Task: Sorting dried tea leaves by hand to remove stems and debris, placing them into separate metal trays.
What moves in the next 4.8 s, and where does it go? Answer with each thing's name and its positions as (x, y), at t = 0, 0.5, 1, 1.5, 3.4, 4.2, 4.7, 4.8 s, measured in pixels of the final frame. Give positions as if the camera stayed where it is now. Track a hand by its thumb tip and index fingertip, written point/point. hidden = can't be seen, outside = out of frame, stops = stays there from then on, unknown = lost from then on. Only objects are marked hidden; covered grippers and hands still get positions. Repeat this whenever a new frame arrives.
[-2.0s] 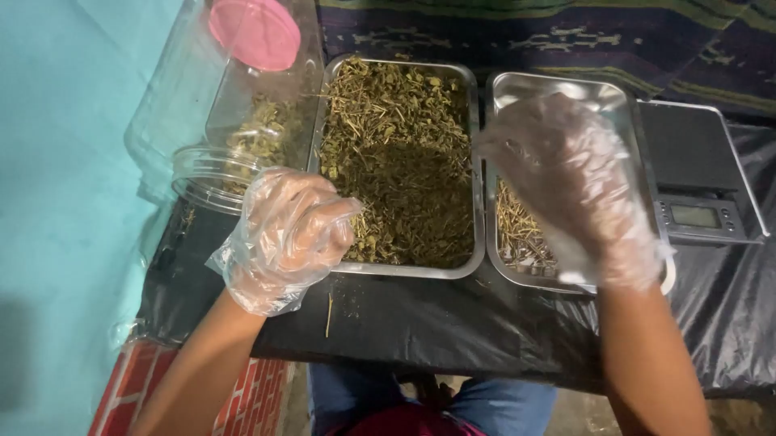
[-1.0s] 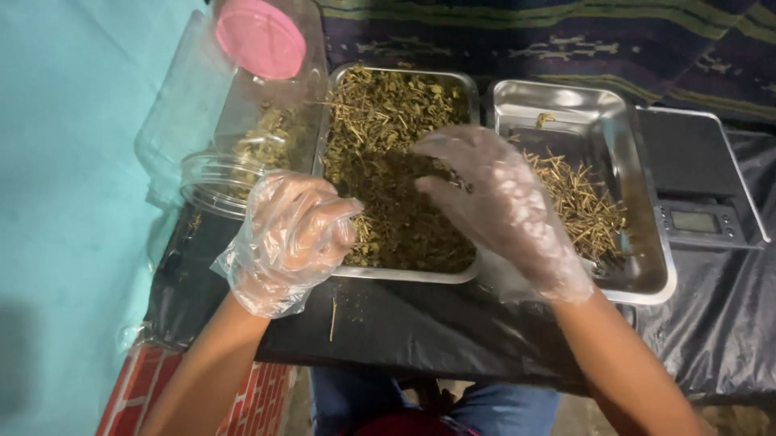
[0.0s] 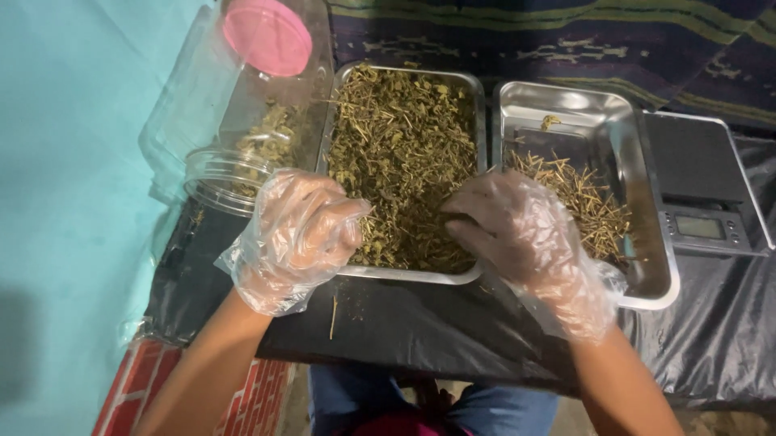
right hand: (449, 220)/(450, 205) (466, 220)/(462, 208) (461, 219)/(463, 209) (458, 215)/(460, 214) (507, 182)/(498, 197) (452, 200)/(443, 198) (525, 188)/(523, 188) (550, 177)/(549, 174)

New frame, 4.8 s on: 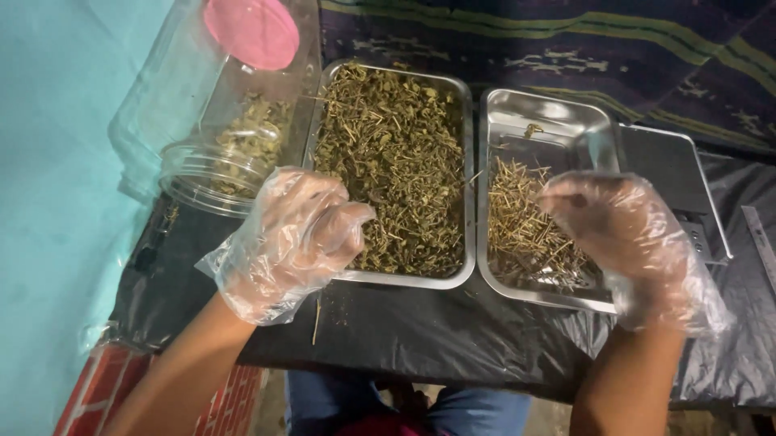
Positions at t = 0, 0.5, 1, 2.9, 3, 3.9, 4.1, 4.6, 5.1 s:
left hand: (345, 208)/(373, 207) (347, 217)/(370, 207) (349, 215)/(366, 211) (347, 222)/(356, 210) (347, 223)/(356, 209) (343, 218)/(354, 211) (343, 215)/(353, 212) (347, 210)/(361, 205) (350, 213)/(362, 204)
right hand: (540, 186)/(538, 183) (423, 232)/(419, 161) (396, 182)/(385, 149) (468, 179)/(453, 199) (572, 161)/(493, 176) (476, 163)/(486, 178) (530, 190)/(522, 186) (434, 196)/(430, 183) (442, 177)/(443, 195)

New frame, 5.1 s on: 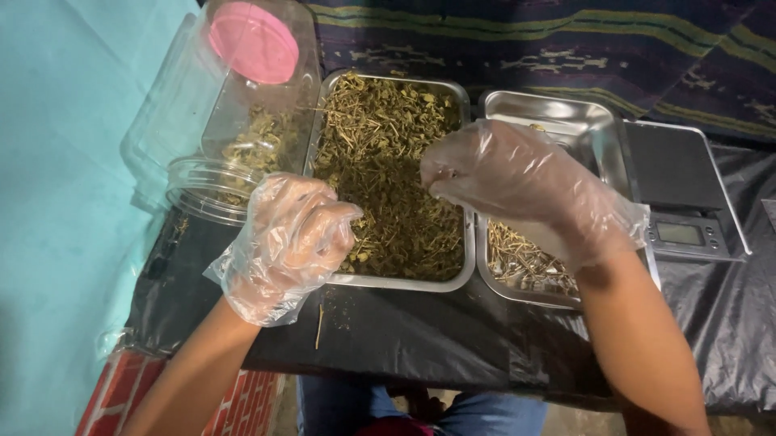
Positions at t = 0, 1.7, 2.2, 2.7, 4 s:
right hand: (435, 183)/(437, 200) (586, 145)/(482, 194) (448, 185)/(450, 203) (564, 135)/(540, 147) (559, 127)/(502, 141)

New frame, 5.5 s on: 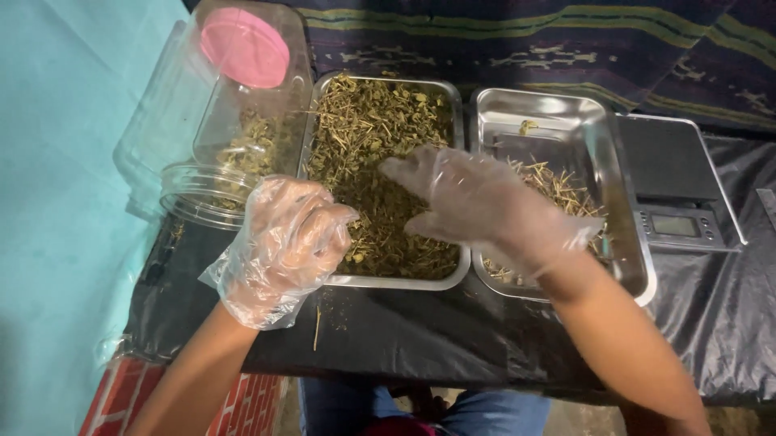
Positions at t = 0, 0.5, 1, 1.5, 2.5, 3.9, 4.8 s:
right hand: (428, 226)/(386, 169) (430, 202)/(392, 171) (427, 159)/(419, 138) (422, 166)/(429, 175) (400, 171)/(405, 164) (395, 185)/(399, 188) (389, 189)/(388, 175)

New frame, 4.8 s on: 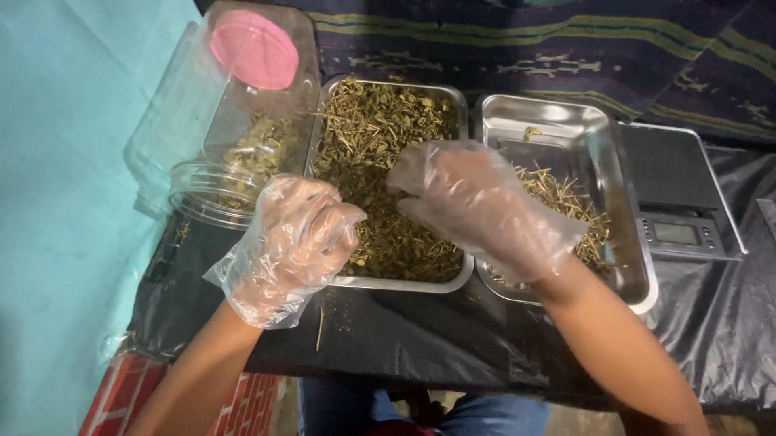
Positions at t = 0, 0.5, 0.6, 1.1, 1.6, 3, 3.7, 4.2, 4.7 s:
left hand: (346, 212)/(354, 220) (342, 212)/(354, 217) (341, 211)/(355, 217) (343, 211)/(357, 214) (355, 198)/(367, 204) (380, 151)/(402, 148) (396, 132)/(384, 129) (374, 123)/(370, 120) (384, 138)/(398, 129)
right hand: (399, 191)/(399, 177) (485, 126)/(487, 125) (478, 130)/(475, 127) (404, 190)/(399, 188) (403, 193)/(397, 188) (531, 157)/(537, 151) (550, 158)/(530, 131) (542, 163)/(517, 138) (549, 166)/(526, 137)

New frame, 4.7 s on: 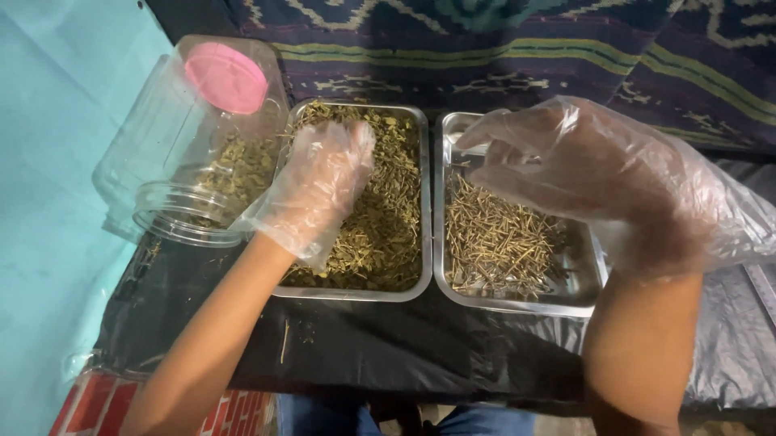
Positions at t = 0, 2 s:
left hand: (345, 159)/(356, 150) (332, 274)/(316, 270)
right hand: (480, 178)/(462, 153) (458, 191)/(442, 161)

